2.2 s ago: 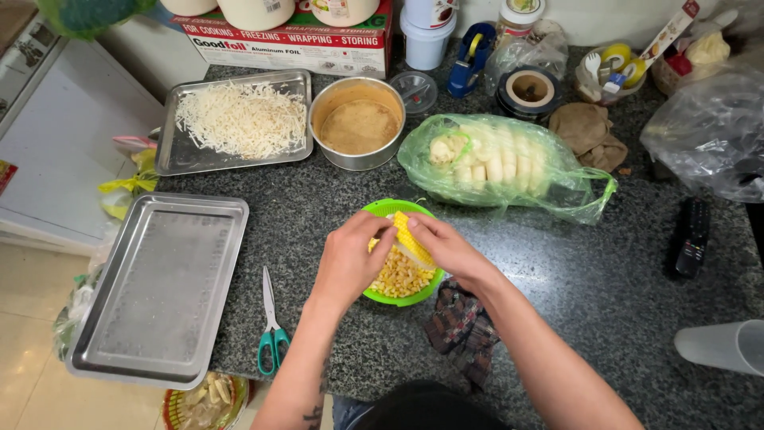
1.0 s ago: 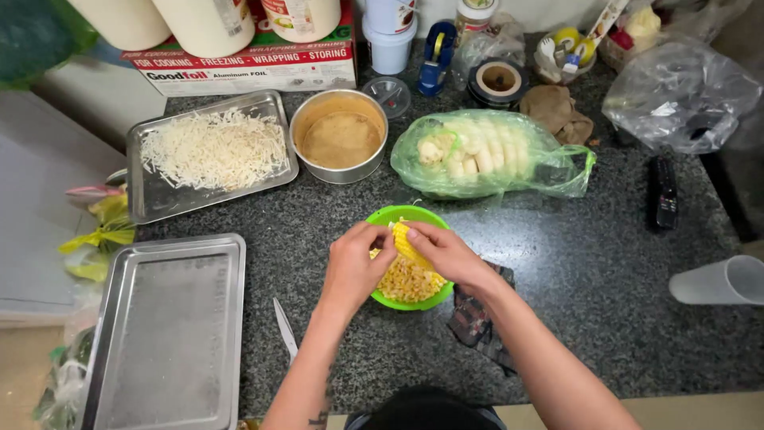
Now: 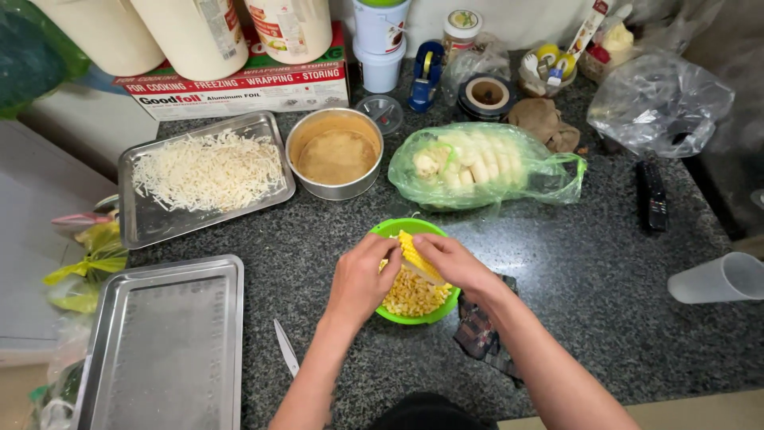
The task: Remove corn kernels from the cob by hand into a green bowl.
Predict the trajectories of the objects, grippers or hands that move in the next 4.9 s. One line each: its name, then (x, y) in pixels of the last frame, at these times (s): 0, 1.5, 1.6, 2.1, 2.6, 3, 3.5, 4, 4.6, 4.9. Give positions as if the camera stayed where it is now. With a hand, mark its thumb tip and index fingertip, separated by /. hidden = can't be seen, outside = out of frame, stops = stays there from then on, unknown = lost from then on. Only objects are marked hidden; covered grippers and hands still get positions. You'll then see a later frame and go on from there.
right hand: (420, 241)/(411, 243) (420, 235)/(412, 226) (419, 237)/(411, 227) (424, 232)/(418, 224) (418, 231)/(410, 223) (420, 230)/(412, 224) (427, 230)/(421, 223) stops

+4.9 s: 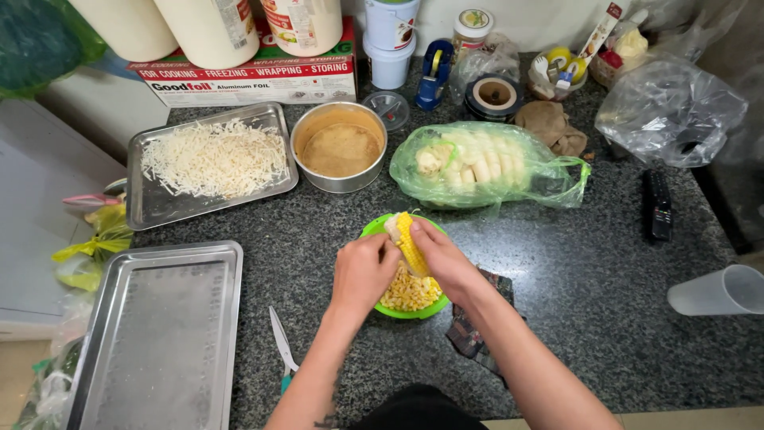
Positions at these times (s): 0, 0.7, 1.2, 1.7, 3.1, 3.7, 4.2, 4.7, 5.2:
left hand: (390, 244)/(390, 250) (400, 247)/(396, 244) (401, 245)/(394, 238) (398, 249)/(389, 255) (400, 234)/(388, 254) (400, 244)/(405, 233) (399, 250)/(404, 243) (392, 249)/(396, 245) (409, 237)/(401, 253)
right hand: (417, 224)/(410, 218) (418, 223)/(410, 217) (419, 222)/(412, 215) (413, 225)/(406, 218) (417, 214)/(416, 214) (405, 236)/(414, 219) (402, 246)/(413, 220) (424, 214)/(422, 217) (422, 211)/(412, 208)

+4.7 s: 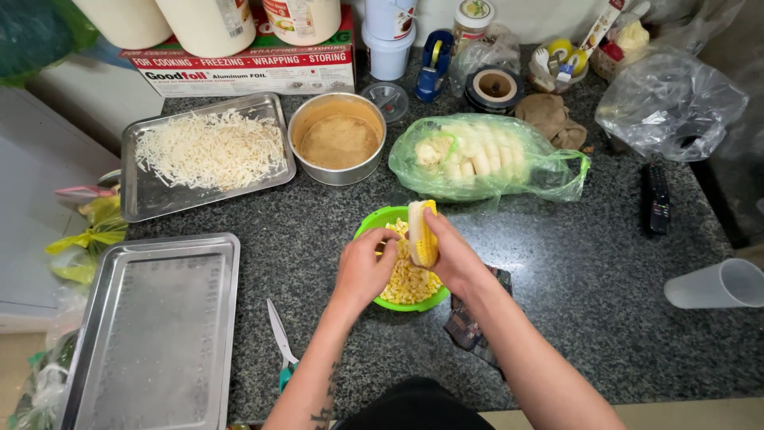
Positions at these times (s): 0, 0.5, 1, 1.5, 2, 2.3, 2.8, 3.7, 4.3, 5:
left hand: (392, 244)/(397, 240) (410, 233)/(402, 248) (417, 235)/(401, 252) (406, 241)/(393, 247) (405, 250)/(406, 228) (392, 243)/(394, 233) (392, 248)/(396, 231) (420, 240)/(406, 248) (414, 239)/(408, 236) (398, 243)/(404, 234)
right hand: (425, 208)/(422, 211) (423, 205)/(413, 202) (425, 202)/(416, 201) (409, 230)/(419, 220) (403, 242)/(414, 221) (402, 243)/(414, 223) (403, 238)/(417, 227) (438, 204)/(408, 213) (443, 202)/(415, 209) (404, 238)/(420, 219)

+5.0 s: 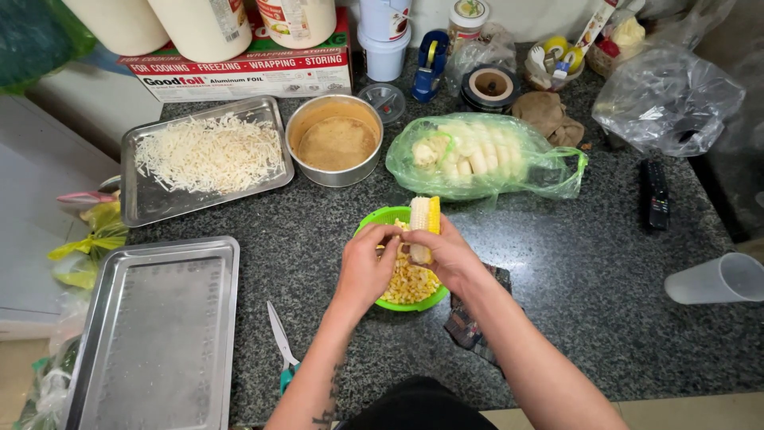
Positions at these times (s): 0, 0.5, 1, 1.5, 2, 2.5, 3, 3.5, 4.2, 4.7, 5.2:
left hand: (395, 242)/(401, 233) (395, 247)/(401, 243) (414, 259)/(408, 243) (411, 255)/(411, 242) (400, 250)/(408, 245) (418, 223)/(403, 236) (409, 225)/(394, 235) (404, 239)/(410, 230) (403, 243)/(409, 234) (393, 243)/(398, 238) (410, 242)/(411, 235)
right hand: (401, 237)/(417, 218) (434, 207)/(414, 224) (435, 211)/(413, 219) (435, 208)/(410, 215) (446, 210)/(422, 219) (430, 213)/(409, 212) (424, 212)/(414, 206) (413, 229)/(415, 218) (412, 234)/(422, 227) (446, 203)/(418, 225) (432, 209)/(417, 211)

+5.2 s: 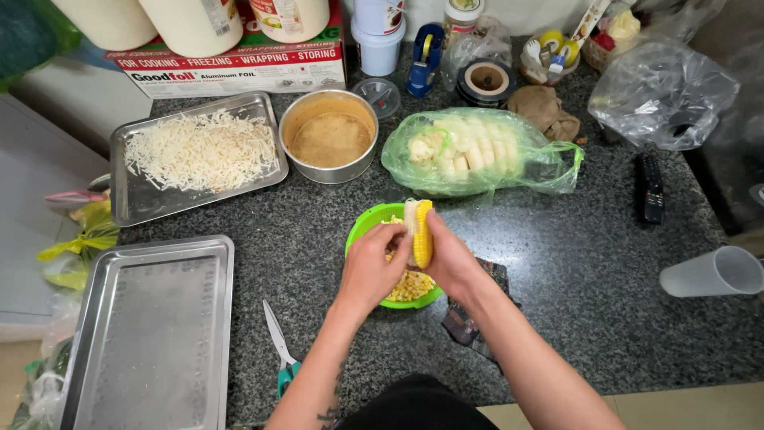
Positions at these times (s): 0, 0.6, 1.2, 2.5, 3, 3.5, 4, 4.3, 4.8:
left hand: (407, 241)/(408, 234) (406, 234)/(397, 247) (399, 235)/(389, 250) (395, 240)/(402, 233) (411, 245)/(397, 257) (413, 248)/(396, 258) (399, 245)/(395, 256) (408, 248)/(403, 246) (395, 245)/(397, 249)
right hand: (429, 207)/(413, 210) (424, 212)/(414, 207) (417, 212)/(406, 218) (400, 236)/(414, 223) (430, 203)/(411, 213) (417, 209)/(411, 206) stops

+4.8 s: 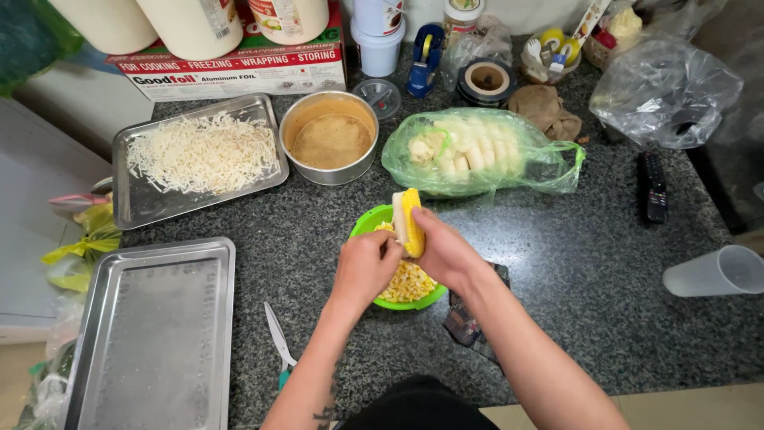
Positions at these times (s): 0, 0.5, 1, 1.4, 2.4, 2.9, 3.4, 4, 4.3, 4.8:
partly shelled yellow corn cob: (408, 222) (406, 221) (409, 218) (408, 219) (418, 229) (405, 238) (404, 238) (405, 236) (417, 233) (426, 233)
left hand: (394, 245)/(396, 248) (405, 247)/(395, 252) (408, 250)/(401, 243) (396, 248)/(398, 242) (390, 236)/(393, 236) (400, 216)/(390, 227) (404, 219)/(386, 227) (401, 216)/(386, 229) (405, 227)/(394, 234) (402, 242)/(411, 229)
right hand: (414, 209)/(403, 208) (410, 207)/(402, 204) (415, 203)/(405, 203) (415, 206)/(404, 205) (433, 210)/(414, 207) (410, 218)/(402, 205) (413, 220)/(403, 207) (414, 215)/(405, 204) (412, 218)/(406, 212) (410, 229)/(416, 216)

